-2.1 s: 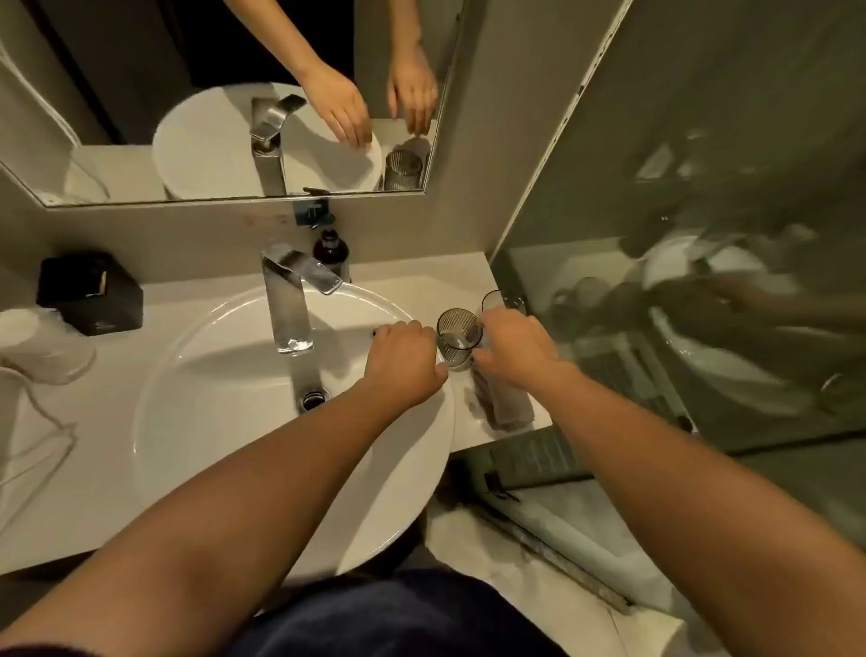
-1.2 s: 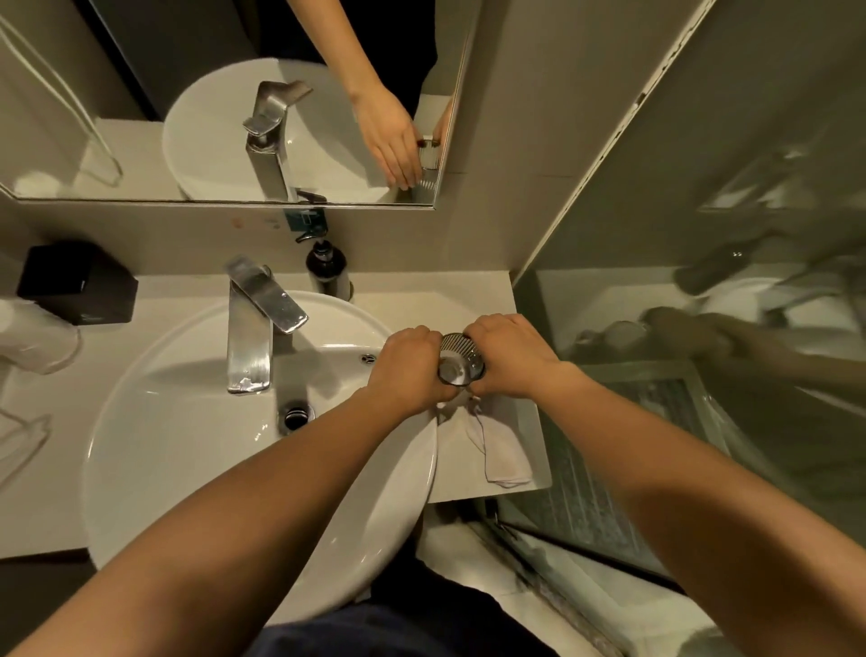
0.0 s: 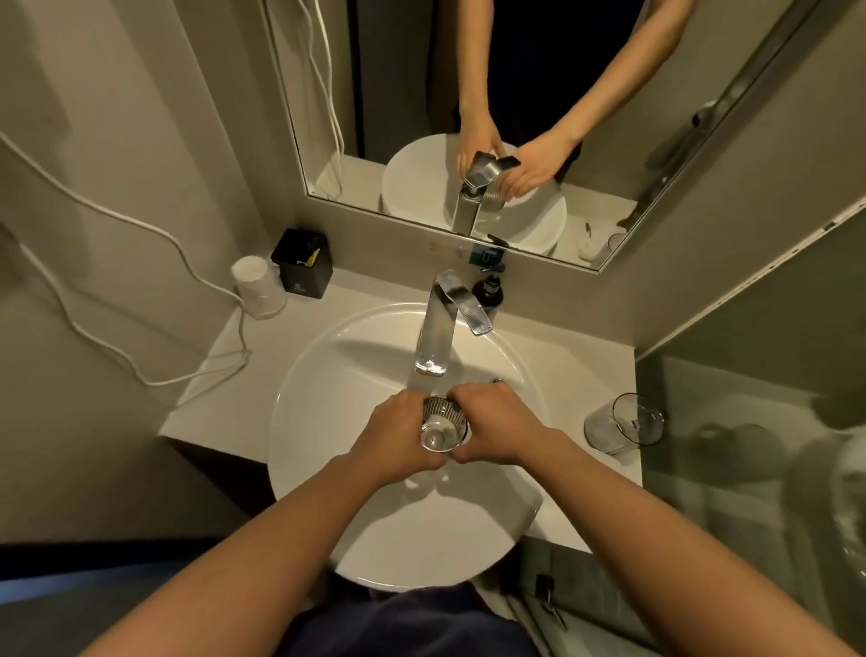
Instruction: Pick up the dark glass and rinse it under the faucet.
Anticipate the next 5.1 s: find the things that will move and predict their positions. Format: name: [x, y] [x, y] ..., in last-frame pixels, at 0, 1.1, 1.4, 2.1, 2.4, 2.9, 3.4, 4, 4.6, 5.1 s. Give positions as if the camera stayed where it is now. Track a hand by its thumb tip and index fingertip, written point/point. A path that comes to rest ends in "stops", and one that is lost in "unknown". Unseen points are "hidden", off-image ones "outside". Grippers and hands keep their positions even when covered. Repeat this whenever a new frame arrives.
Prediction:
dark ribbed glass: [442, 424] [427, 396] [418, 395] [424, 403] [432, 406] [433, 410] stops
chrome faucet lever: [464, 302] [455, 287] stops
left hand: [447, 457]/[436, 417] [443, 420]/[413, 392] [439, 419]/[403, 397] [449, 402]/[419, 420] [441, 404]/[418, 413] [436, 405]/[414, 416] [432, 391]/[413, 411] [434, 391]/[409, 411] [435, 408]/[416, 413] [433, 416]/[429, 410]
right hand: [450, 454]/[455, 420] [467, 299]/[461, 285] [495, 366]/[493, 335] [422, 445]/[445, 415] [435, 442]/[446, 399] [431, 445]/[446, 407] [426, 451]/[439, 399] [428, 449]/[445, 402] stops

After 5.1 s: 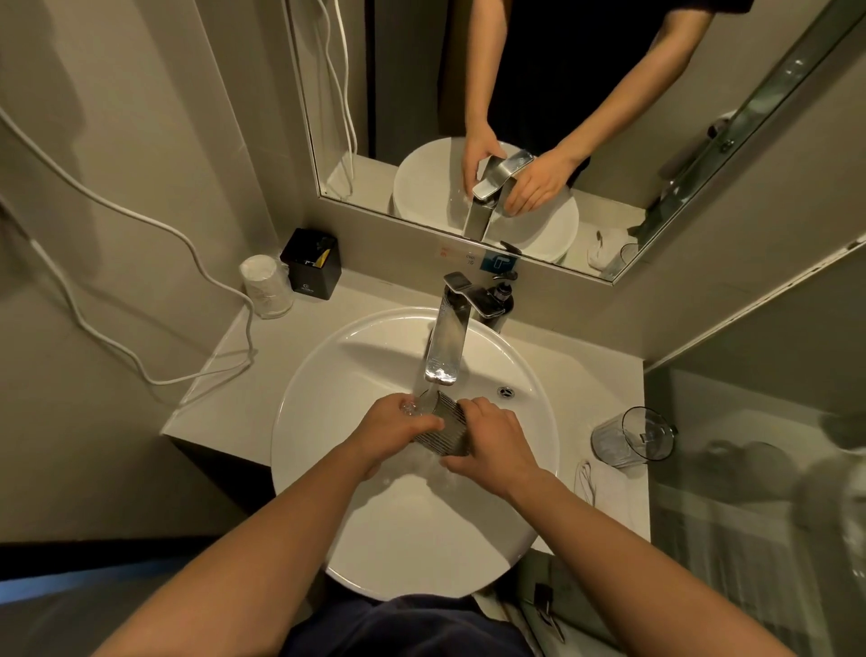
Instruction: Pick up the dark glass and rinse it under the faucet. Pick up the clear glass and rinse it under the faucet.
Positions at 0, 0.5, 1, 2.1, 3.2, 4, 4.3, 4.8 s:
dark ribbed glass: [440, 423] [439, 426] [440, 423] [436, 418] [442, 454] [601, 386] [607, 383] [579, 391]
chrome faucet lever: [471, 294] [471, 294] [471, 294] [470, 296] [477, 312] stops
left hand: [441, 425]/[437, 418] [443, 402]/[433, 422] [437, 406]/[433, 417] [429, 393]/[427, 404] [440, 425]/[431, 445] [602, 420]/[595, 359] [602, 410]/[603, 361] [578, 418]/[570, 380]
right hand: [439, 457]/[454, 409] [438, 457]/[451, 409] [436, 450]/[441, 392] [500, 364]/[483, 320] [457, 455]/[462, 414] [599, 422]/[628, 378] [604, 414]/[622, 375] [582, 411]/[595, 388]

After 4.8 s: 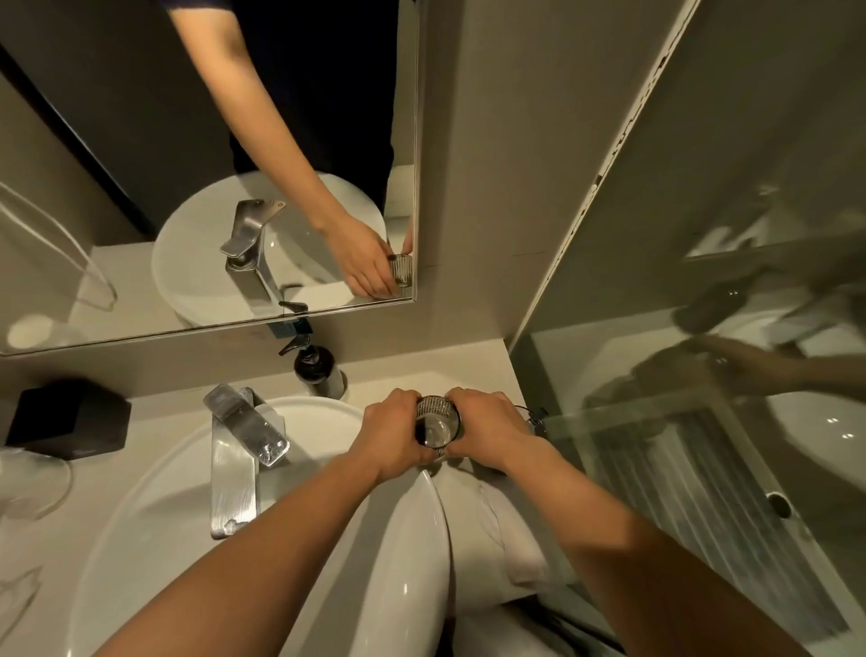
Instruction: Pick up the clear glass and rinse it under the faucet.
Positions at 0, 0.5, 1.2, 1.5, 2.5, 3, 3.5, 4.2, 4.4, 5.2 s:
clear glass mug: [529, 421] [517, 437] [495, 448] [365, 551] [269, 541] [252, 544] [255, 556] [266, 562] stops
chrome faucet lever: [248, 424] [248, 424] [248, 424] [248, 424] [235, 403] [244, 395] stops
left hand: [443, 457]/[424, 415] [513, 465]/[496, 403] [504, 497]/[481, 404] [386, 606]/[355, 512] [290, 574]/[249, 519] [283, 564]/[231, 538] [268, 565]/[230, 558] [270, 552]/[230, 596] [272, 570]/[238, 593] [265, 566]/[236, 577]
right hand: [444, 447]/[450, 412] [515, 471]/[524, 403] [504, 495]/[504, 417] [385, 588]/[375, 510] [250, 441]/[225, 421] [309, 556]/[308, 506] [262, 613]/[292, 543] [289, 604]/[290, 519] [296, 595]/[289, 515] [304, 599]/[293, 520]

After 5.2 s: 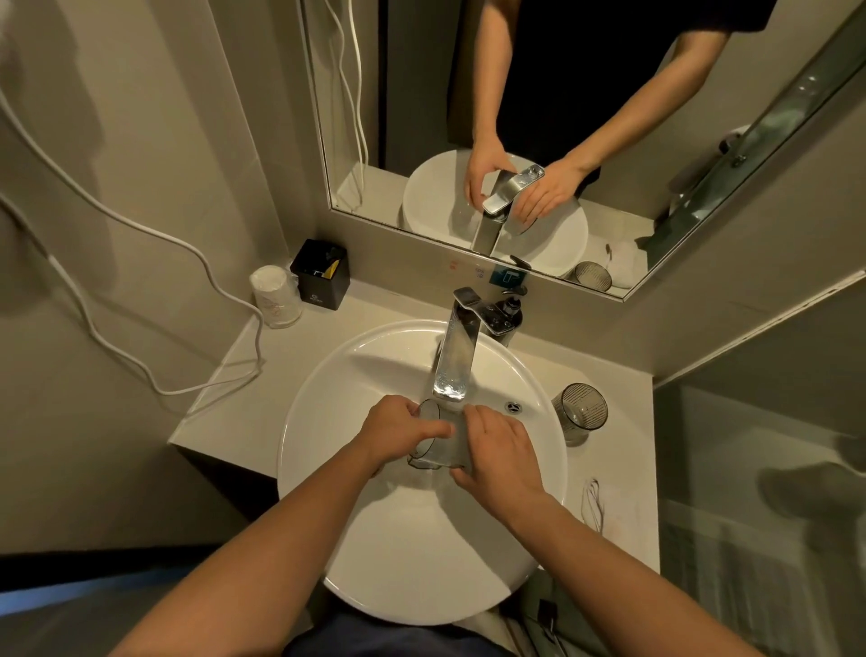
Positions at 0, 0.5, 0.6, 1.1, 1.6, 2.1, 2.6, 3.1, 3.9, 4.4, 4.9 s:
chrome faucet lever: [480, 307] [480, 307] [480, 307] [480, 307] [480, 307] [480, 307] [480, 307] [480, 307] [480, 307] [476, 305] [485, 326]
left hand: [451, 432]/[421, 430] [453, 438]/[440, 419] [454, 431]/[433, 430] [454, 436]/[437, 420] [447, 419]/[423, 436] [446, 409]/[432, 424] [441, 405]/[436, 405] [436, 414]/[440, 422] [435, 397]/[438, 413] [430, 394]/[426, 411] [420, 395]/[419, 416]
right hand: [451, 476]/[464, 417] [449, 471]/[466, 420] [448, 472]/[467, 420] [458, 477]/[467, 418] [464, 474]/[467, 415] [458, 479]/[469, 412] [456, 467]/[467, 409] [460, 474]/[470, 417] [452, 464]/[469, 412] [503, 371]/[496, 314] [477, 416]/[484, 403]

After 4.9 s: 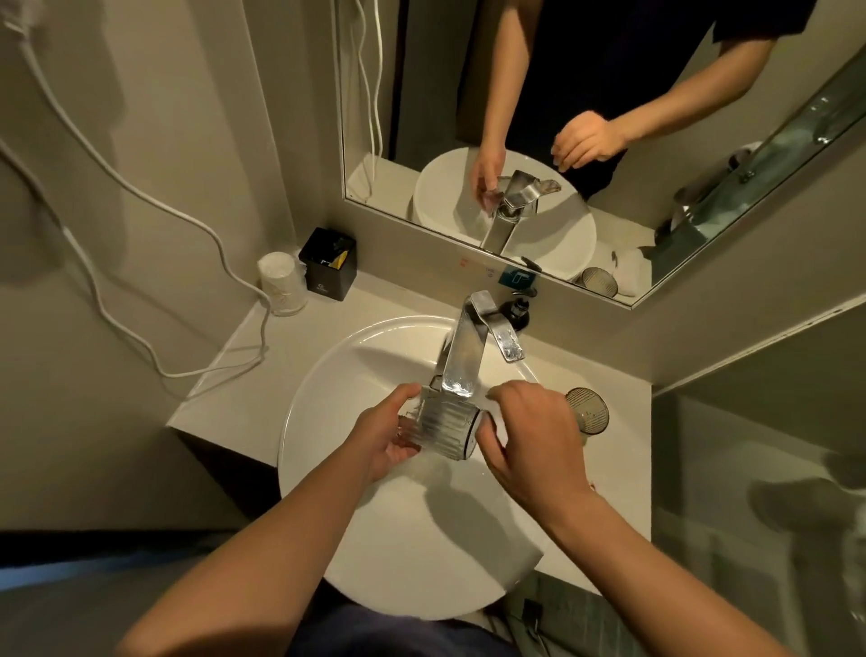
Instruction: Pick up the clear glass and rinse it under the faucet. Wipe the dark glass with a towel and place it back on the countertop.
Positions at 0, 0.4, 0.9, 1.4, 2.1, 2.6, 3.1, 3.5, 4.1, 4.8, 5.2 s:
dark ribbed glass: [586, 412] [586, 412] [586, 412] [586, 412] [586, 412] [586, 412] [586, 412] [586, 415] [610, 416] [574, 461] [549, 467]
clear glass mug: [444, 424] [433, 432] [436, 441] [513, 478] [663, 465] [648, 461] [641, 463] [646, 469] stops
small white towel: [614, 523] [614, 523] [614, 523] [614, 523] [614, 523] [614, 523] [614, 523] [614, 523] [614, 523] [639, 537] [617, 537]
left hand: [426, 391]/[422, 411] [427, 400]/[436, 424] [430, 408]/[439, 432] [538, 487]/[499, 430] [663, 491]/[687, 431] [654, 482]/[663, 436] [641, 476]/[657, 421] [574, 445]/[568, 394] [604, 441]/[603, 395] [590, 503]/[577, 428] [562, 507]/[556, 437]
right hand: [485, 415]/[493, 403] [444, 467]/[456, 418] [451, 478]/[464, 436] [539, 491]/[560, 431] [668, 508]/[696, 450] [649, 483]/[675, 457] [675, 493]/[684, 450] [606, 442]/[618, 408] [622, 445]/[633, 407] [614, 502]/[624, 511] [596, 501]/[602, 498]

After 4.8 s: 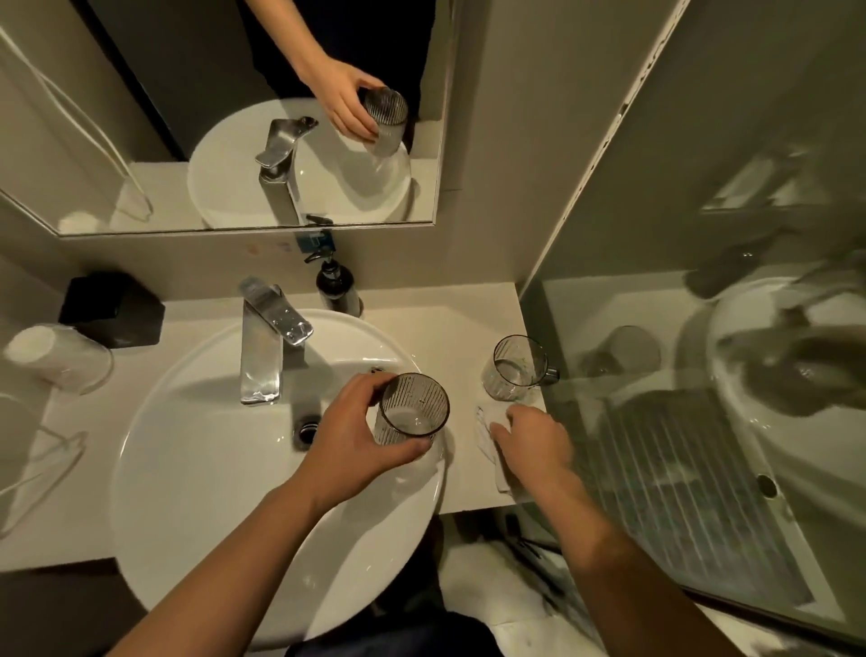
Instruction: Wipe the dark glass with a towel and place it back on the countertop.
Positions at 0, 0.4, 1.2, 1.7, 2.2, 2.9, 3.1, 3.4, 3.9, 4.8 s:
dark ribbed glass: [411, 409] [388, 428] [312, 485] [269, 549] [237, 572] [234, 535] [247, 521] [225, 527] [216, 556] [219, 557]
small white towel: [497, 451] [490, 454] [319, 471] [268, 537] [217, 588] [253, 541] [248, 528] [212, 532] [220, 570] [194, 570]
left hand: [430, 447]/[401, 376] [408, 463]/[376, 397] [335, 530]/[315, 454] [273, 588]/[263, 483] [206, 583]/[247, 504] [197, 565]/[224, 487] [232, 588]/[230, 482] [192, 590]/[224, 474] [166, 578]/[222, 513] [178, 595]/[233, 508]
right hand: [494, 418]/[510, 419] [487, 421]/[494, 414] [360, 465]/[369, 445] [297, 563]/[279, 535] [241, 588]/[230, 580] [240, 554]/[245, 549] [245, 531]/[237, 544] [228, 548]/[207, 571] [211, 606]/[198, 522] [228, 593]/[175, 571]

